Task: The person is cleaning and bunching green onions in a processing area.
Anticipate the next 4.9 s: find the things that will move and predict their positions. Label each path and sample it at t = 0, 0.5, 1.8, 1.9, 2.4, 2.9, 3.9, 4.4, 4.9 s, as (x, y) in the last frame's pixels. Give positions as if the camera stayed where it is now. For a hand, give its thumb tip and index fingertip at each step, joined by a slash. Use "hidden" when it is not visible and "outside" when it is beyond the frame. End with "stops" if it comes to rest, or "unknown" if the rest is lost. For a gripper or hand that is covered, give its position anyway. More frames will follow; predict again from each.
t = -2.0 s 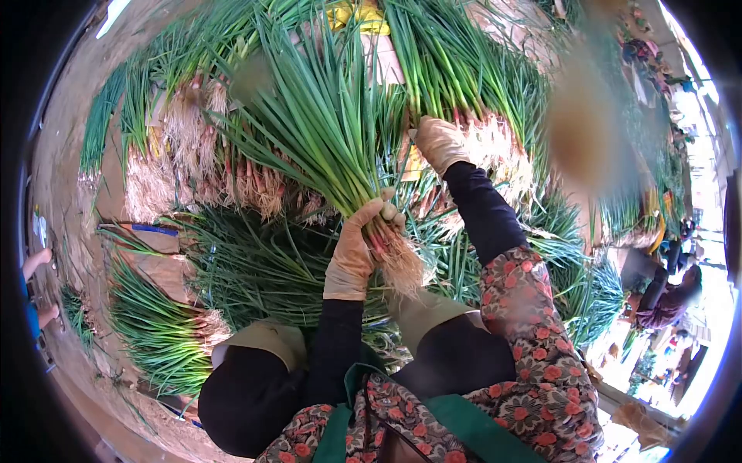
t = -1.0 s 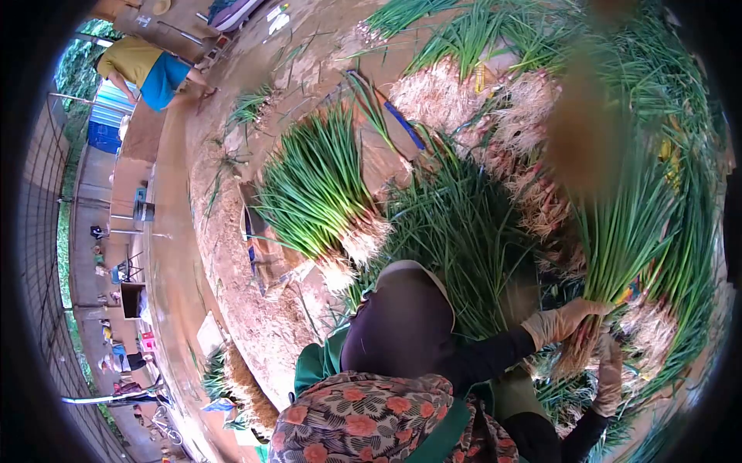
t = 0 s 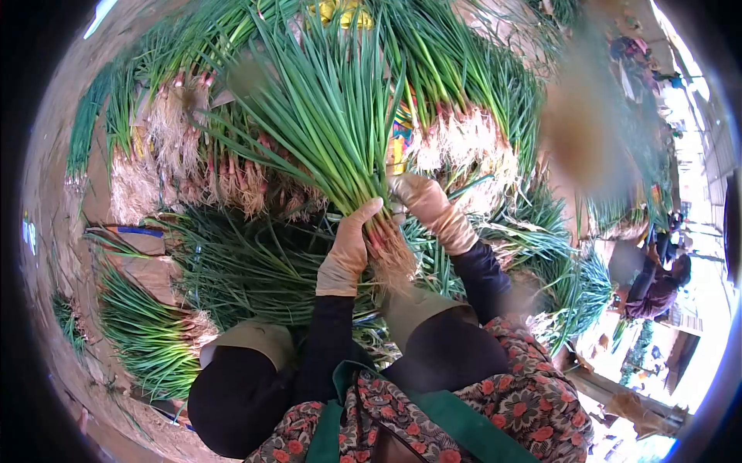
left hand: (374, 203)/(382, 200) (332, 218)/(377, 189) (369, 200)/(379, 203) (368, 201)/(378, 205) (358, 189)/(377, 179) (358, 195)/(378, 184) (349, 205)/(383, 187) (361, 203)/(380, 186) (368, 199)/(384, 185)
right hand: (394, 181)/(388, 185) (401, 194)/(407, 185) (389, 211)/(388, 176) (393, 186)/(390, 172) (418, 149)/(424, 148) (408, 120)/(421, 115) (394, 198)/(385, 182) (414, 143)/(424, 134) (443, 115)/(455, 115)

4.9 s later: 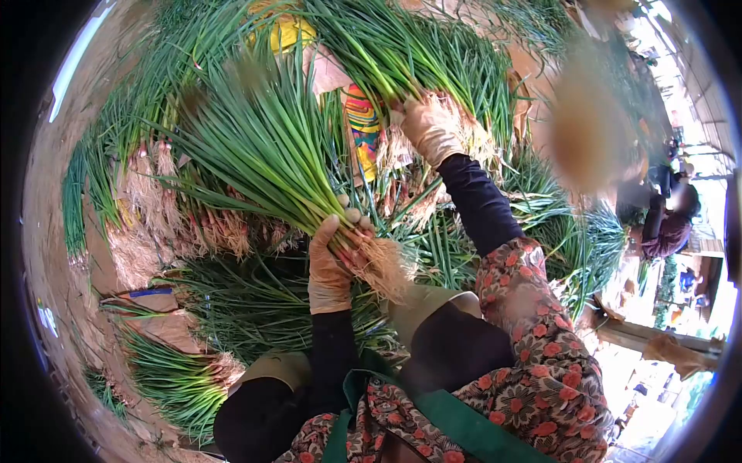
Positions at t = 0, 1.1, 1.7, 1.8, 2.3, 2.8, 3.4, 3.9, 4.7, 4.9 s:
left hand: (332, 220)/(347, 201) (314, 221)/(334, 192) (330, 214)/(345, 196) (328, 214)/(343, 196) (322, 217)/(342, 195) (323, 215)/(343, 190) (315, 215)/(348, 192) (331, 210)/(356, 195) (328, 213)/(350, 196) (321, 218)/(345, 198)
right hand: (395, 112)/(408, 108) (366, 167)/(366, 160) (381, 157)/(377, 149) (391, 119)/(399, 114) (377, 144)/(385, 145) (378, 158)/(386, 152) (412, 124)/(409, 114) (388, 227)/(374, 212) (380, 222)/(373, 212) (345, 176)/(341, 187)

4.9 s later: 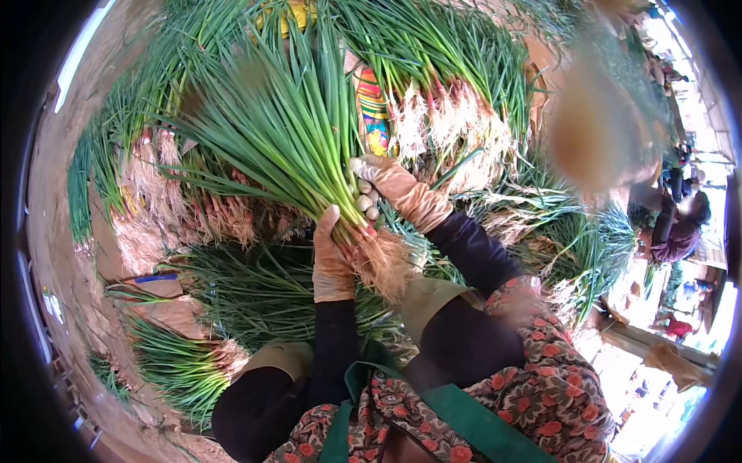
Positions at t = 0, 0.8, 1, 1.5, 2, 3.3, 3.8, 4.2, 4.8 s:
bunch of green onions: (307, 166) (270, 165) (275, 168) (284, 171) (283, 169) (282, 172) (291, 168) (287, 169) (279, 167)
left hand: (329, 209)/(355, 188) (303, 224)/(329, 177) (316, 207)/(336, 178) (319, 208)/(343, 189) (325, 203)/(349, 188) (297, 227)/(336, 186) (315, 211)/(345, 179) (314, 215)/(345, 185) (307, 223)/(337, 186)
right hand: (356, 164)/(351, 176) (372, 114)/(380, 112) (373, 102)/(387, 100) (351, 145)/(343, 154) (357, 136)/(351, 145) (390, 102)/(402, 102) (375, 102)/(384, 104) (330, 142)/(336, 158) (382, 146)/(387, 139)

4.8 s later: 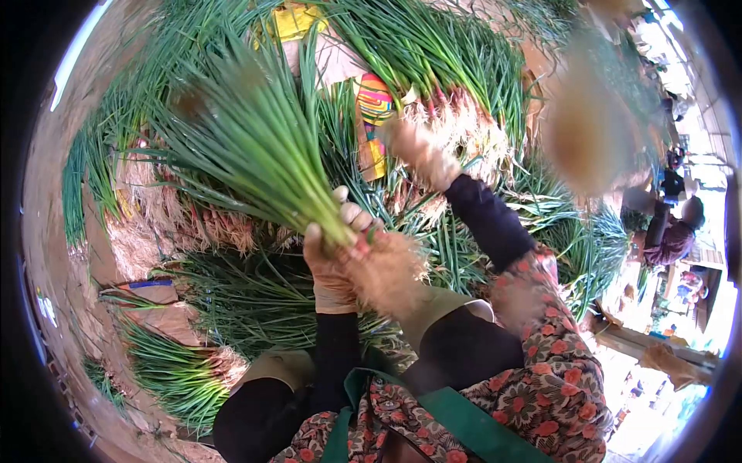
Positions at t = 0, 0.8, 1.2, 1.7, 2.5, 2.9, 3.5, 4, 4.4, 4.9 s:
bunch of green onions: (284, 176) (300, 172) (310, 167) (311, 168) (316, 169) (316, 172) (311, 175) (292, 174) (306, 167) (321, 164)
left hand: (313, 233)/(343, 196) (315, 224)/(351, 181) (342, 209)/(374, 196) (337, 209)/(368, 194) (340, 212)/(369, 191) (336, 218)/(366, 194) (325, 221)/(358, 198) (314, 226)/(357, 195) (335, 212)/(366, 193) (355, 209)/(381, 204)
right hand: (383, 153)/(388, 147) (429, 115)/(432, 111) (400, 213)/(391, 201) (383, 149)/(373, 156) (390, 204)/(387, 203) (382, 147)/(373, 151) (364, 165)/(368, 181) (373, 195)/(367, 186) (396, 155)/(398, 144) (372, 164)/(370, 168)

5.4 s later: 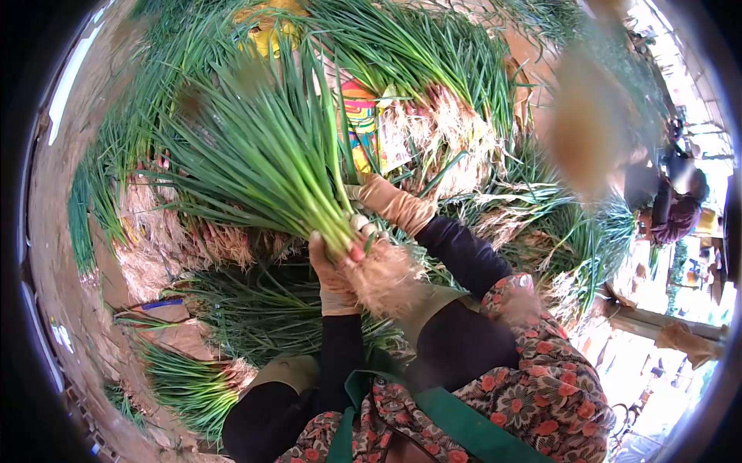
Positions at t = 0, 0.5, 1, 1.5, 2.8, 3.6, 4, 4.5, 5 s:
left hand: (308, 236)/(346, 211) (316, 221)/(349, 195) (326, 221)/(358, 207) (305, 234)/(342, 195) (309, 229)/(352, 194) (310, 232)/(351, 204) (298, 239)/(343, 206) (301, 242)/(352, 200) (324, 220)/(353, 201)
right hand: (346, 191)/(347, 188) (409, 140)/(412, 129) (349, 174)/(348, 182) (383, 164)/(380, 160) (394, 109)/(396, 106) (376, 168)/(372, 182) (361, 166)/(347, 174) (395, 106)/(398, 109) (351, 187)/(360, 185)

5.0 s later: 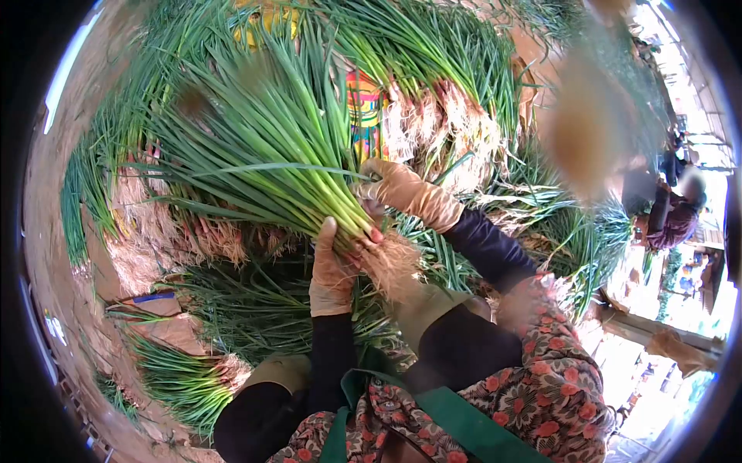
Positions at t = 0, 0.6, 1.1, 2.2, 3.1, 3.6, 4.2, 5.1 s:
bunch of green onions: (304, 176) (294, 184) (301, 183) (280, 198) (315, 165) (359, 159) (194, 318) (223, 367)
left hand: (324, 220)/(355, 200) (299, 230)/(348, 204) (316, 229)/(354, 210) (330, 232)/(359, 219) (403, 180)/(421, 151) (382, 136)/(415, 123) (171, 402)/(189, 371) (193, 442)/(205, 417)
right hand: (352, 185)/(361, 183) (370, 214)/(367, 217) (360, 157)/(358, 161) (372, 176)/(375, 167) (475, 186)/(470, 167) (542, 268)/(528, 270) (418, 401)/(370, 350) (350, 222)/(355, 153)

